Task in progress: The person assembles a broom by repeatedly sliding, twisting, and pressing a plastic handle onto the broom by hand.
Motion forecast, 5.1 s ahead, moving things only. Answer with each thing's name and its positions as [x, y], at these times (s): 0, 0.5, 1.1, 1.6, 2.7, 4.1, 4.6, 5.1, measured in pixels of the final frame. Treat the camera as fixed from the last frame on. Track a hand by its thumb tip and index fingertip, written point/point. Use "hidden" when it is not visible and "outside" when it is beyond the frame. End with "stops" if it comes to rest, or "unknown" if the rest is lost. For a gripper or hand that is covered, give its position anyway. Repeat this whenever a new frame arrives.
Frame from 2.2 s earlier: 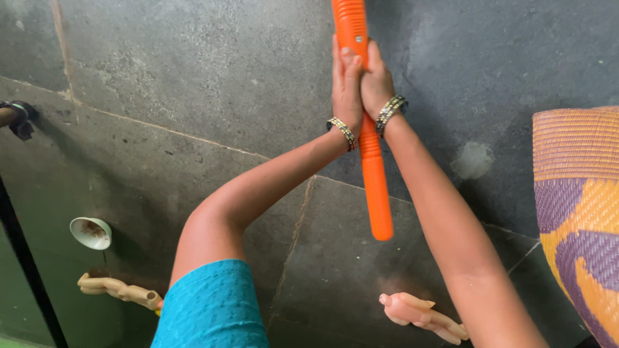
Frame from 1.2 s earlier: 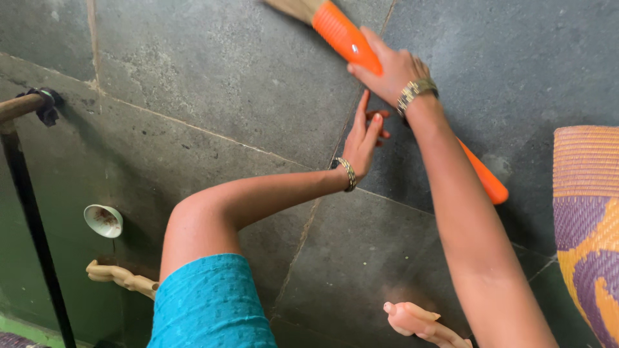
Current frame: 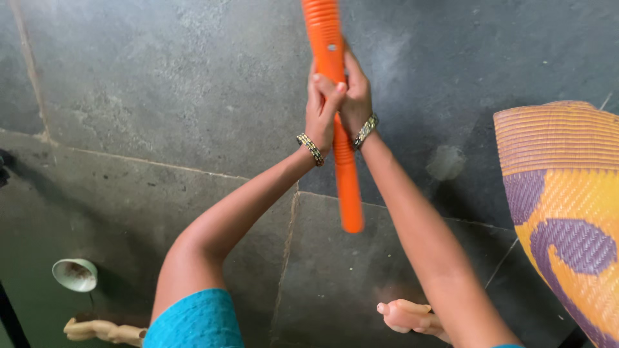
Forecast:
grass broom with orange plastic handle: [328, 47] [455, 76] [377, 38] [447, 98] [450, 83] [420, 41] [472, 98] [447, 106]
left hand: [332, 84]/[316, 57] [425, 107]/[419, 69] [387, 81]/[372, 55] [418, 124]/[436, 80] [414, 107]/[429, 70] [406, 95]/[396, 62] [441, 127]/[447, 84] [418, 133]/[423, 111]
right hand: [318, 75]/[333, 38] [418, 83]/[463, 86] [366, 78]/[398, 31] [416, 99]/[448, 98] [421, 87]/[452, 84] [398, 68]/[430, 46] [454, 107]/[468, 94] [432, 112]/[448, 107]

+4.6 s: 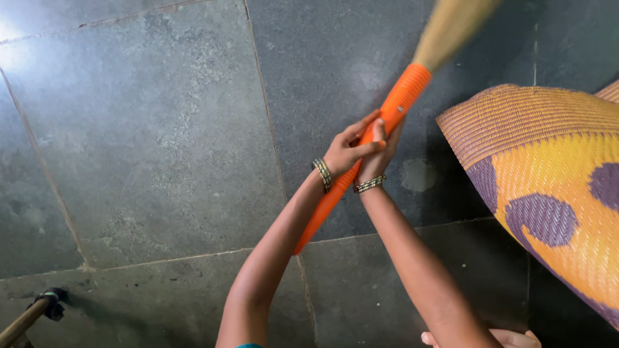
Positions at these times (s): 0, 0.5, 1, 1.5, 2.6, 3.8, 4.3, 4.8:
grass broom with orange plastic handle: [396, 107] [389, 119] [333, 100] [346, 94] [284, 115] [252, 129] [262, 126] [245, 132]
left hand: [379, 140]/[372, 105] [373, 149]/[374, 130] [333, 136]/[324, 120] [347, 133]/[322, 102] [289, 143]/[293, 131] [271, 154]/[250, 144] [273, 151]/[275, 139] [252, 142]/[258, 142]
right hand: [382, 120]/[397, 104] [375, 129]/[396, 119] [327, 117]/[344, 94] [338, 114]/[343, 97] [283, 134]/[298, 102] [254, 152]/[260, 120] [264, 147]/[277, 116] [272, 143]/[270, 136]

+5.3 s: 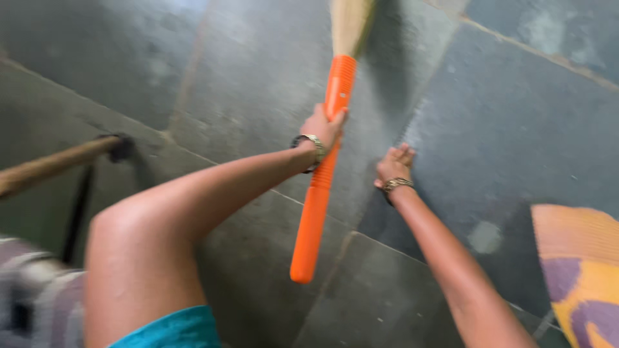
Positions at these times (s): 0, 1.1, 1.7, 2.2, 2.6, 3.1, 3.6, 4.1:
grass broom with orange plastic handle: [339, 95] [339, 73] [338, 66] [321, 96] [322, 67] [342, 46] [306, 40] [283, 63]
left hand: [346, 108]/[333, 115] [340, 80]/[350, 96] [327, 79]/[342, 88] [310, 97]/[321, 113] [308, 77]/[338, 88] [321, 77]/[335, 65] [296, 79]/[297, 57] [278, 95]/[278, 80]
right hand: [381, 176]/[397, 148] [383, 188]/[402, 154] [358, 94]/[350, 106] [304, 119]/[307, 123] [318, 96]/[311, 102] [319, 86]/[354, 66] [300, 90]/[324, 60] [284, 104]/[305, 78]

